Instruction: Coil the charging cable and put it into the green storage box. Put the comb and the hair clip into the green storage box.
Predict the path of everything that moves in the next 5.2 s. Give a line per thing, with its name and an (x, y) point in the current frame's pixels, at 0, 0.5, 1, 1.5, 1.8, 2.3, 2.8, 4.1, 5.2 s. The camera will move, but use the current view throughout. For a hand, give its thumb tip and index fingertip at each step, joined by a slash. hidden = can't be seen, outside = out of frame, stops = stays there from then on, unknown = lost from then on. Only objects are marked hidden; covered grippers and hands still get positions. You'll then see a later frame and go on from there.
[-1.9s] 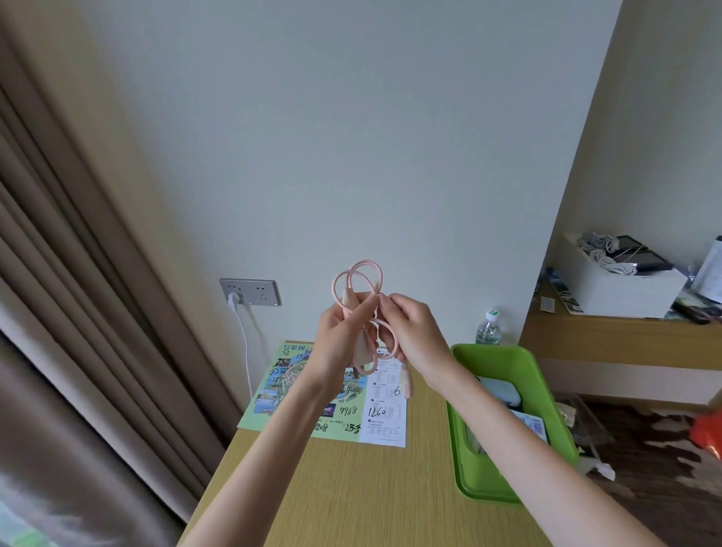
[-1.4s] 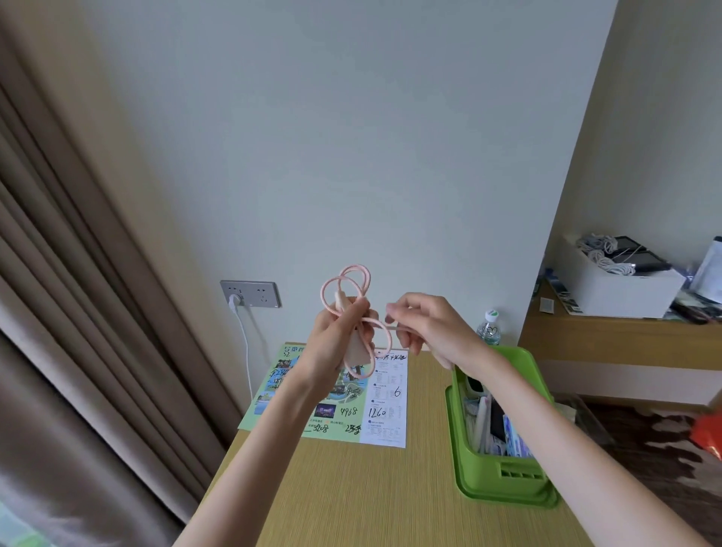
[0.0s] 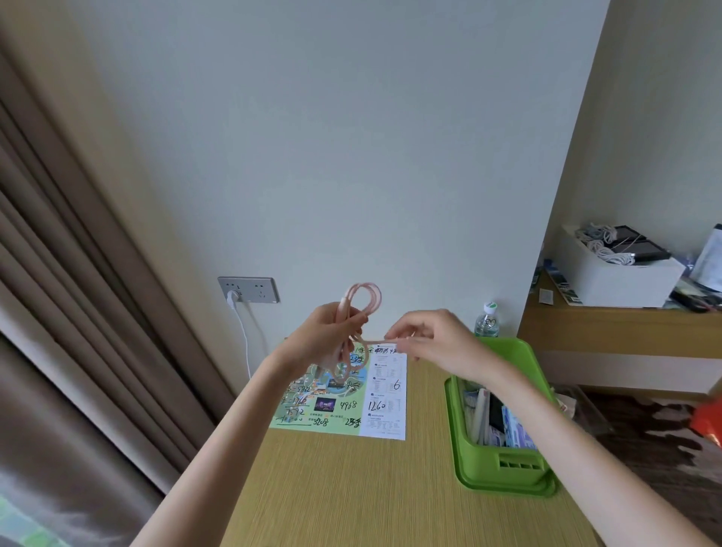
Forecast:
pink charging cable with plug: (354, 327) (396, 370) (388, 358) (384, 352) (386, 349) (409, 371) (474, 383) (502, 370) (486, 370)
left hand: (364, 315)/(364, 326) (408, 372)/(417, 389) (410, 353)/(403, 362) (401, 340)/(398, 331) (396, 336)/(402, 343) (430, 352)/(428, 367) (496, 383)/(489, 383) (489, 361)/(495, 356) outside
right hand: (396, 346)/(388, 342) (394, 324)/(390, 310) (402, 303)/(395, 325) (413, 337)/(409, 324) (422, 322)/(411, 321) (452, 350)/(437, 348) (516, 358)/(511, 362) (540, 390)/(546, 371) outside

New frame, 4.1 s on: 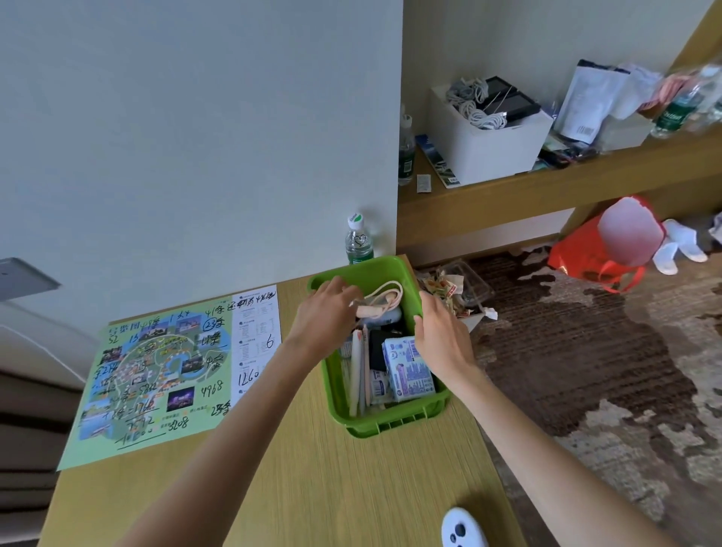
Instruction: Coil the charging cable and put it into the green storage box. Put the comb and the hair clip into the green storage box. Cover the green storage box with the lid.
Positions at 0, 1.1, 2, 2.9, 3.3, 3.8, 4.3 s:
pink charging cable with plug: (375, 305) (357, 310) stops
wooden hairbrush comb: hidden outside (258, 367) outside stops
gray-brown hair clip: hidden outside (340, 359) outside stops
green storage box: (378, 344) (378, 344) (378, 344) (379, 346) (358, 347) (224, 443) (219, 479)
left hand: (354, 304)/(361, 293) outside (280, 397)/(271, 367) (330, 346)/(309, 339) (295, 350)/(291, 355) (143, 463)/(144, 478) (131, 521)/(131, 522)
right hand: (417, 318)/(422, 292) outside (366, 358)/(354, 328) (426, 338)/(436, 330) (409, 340)/(413, 335) (279, 439)/(281, 438) (282, 451)/(290, 472)

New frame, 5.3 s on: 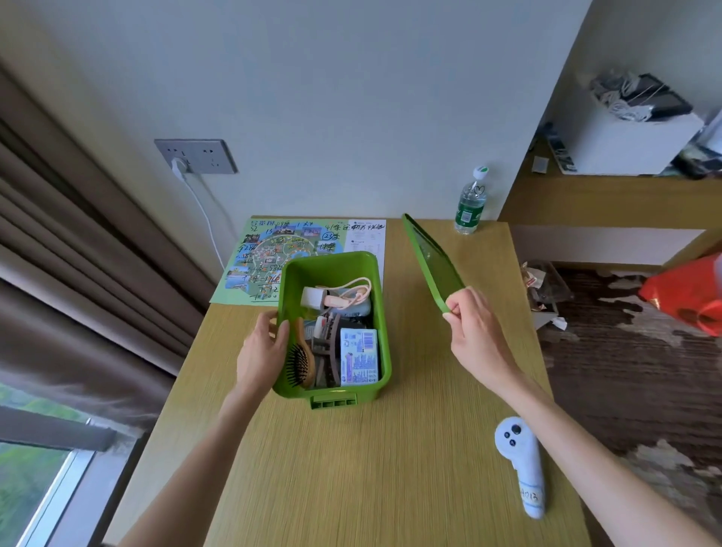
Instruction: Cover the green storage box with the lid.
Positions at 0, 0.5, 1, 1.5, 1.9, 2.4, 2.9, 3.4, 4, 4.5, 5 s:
green storage box: (332, 329) (342, 388) (342, 388) (342, 388) (342, 388) (342, 388) (342, 388) (342, 388) (344, 347) (341, 372) (341, 380)
green box lid: (434, 265) (429, 246) (360, 276) (321, 320) (319, 325) (319, 325) (331, 324) (331, 323) (327, 326) (332, 352) (324, 366)
left hand: (289, 320)/(281, 315) (377, 255)/(380, 269) (302, 268)/(309, 270) (280, 317)/(272, 304) (281, 320)/(276, 305) (283, 297)/(276, 278) (290, 275)/(291, 252) (292, 274)/(292, 252) (307, 255)/(306, 258) (281, 294)/(269, 306) (266, 313)/(252, 332)
right hand: (454, 315)/(454, 315) (489, 264)/(487, 254) (417, 299)/(421, 276) (378, 336)/(388, 324) (377, 344)/(390, 326) (374, 329)/(386, 298) (369, 279)/(371, 252) (369, 278)/(370, 249) (379, 347)/(390, 367) (403, 325)/(419, 339) (395, 328)/(415, 338)

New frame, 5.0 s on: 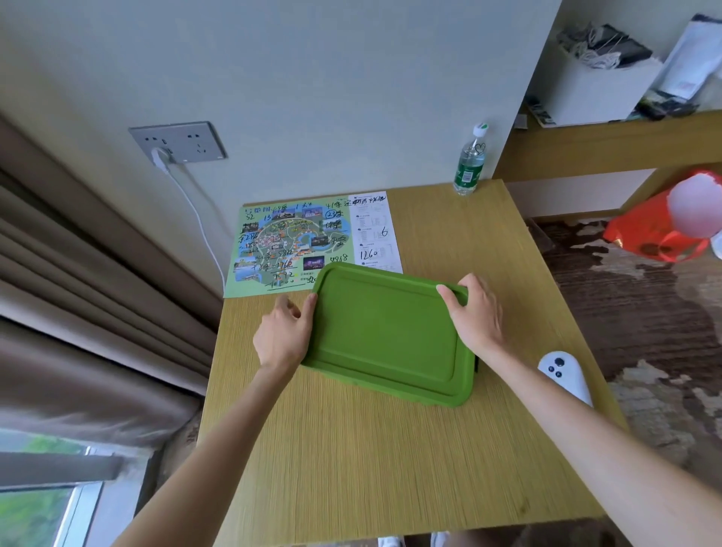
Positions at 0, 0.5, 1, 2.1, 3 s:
green storage box: (386, 350) (384, 351) (378, 350) (298, 212) (281, 205)
green box lid: (387, 332) (385, 331) (380, 323) (295, 187) (277, 181)
left hand: (309, 292)/(293, 316) (309, 290)/(305, 306) (306, 281)/(306, 306) (230, 177)/(233, 199) (219, 169)/(225, 191)
right hand: (442, 286)/(460, 293) (456, 297)/(476, 311) (456, 301)/(469, 333) (345, 165)/(351, 178) (323, 162)/(334, 178)

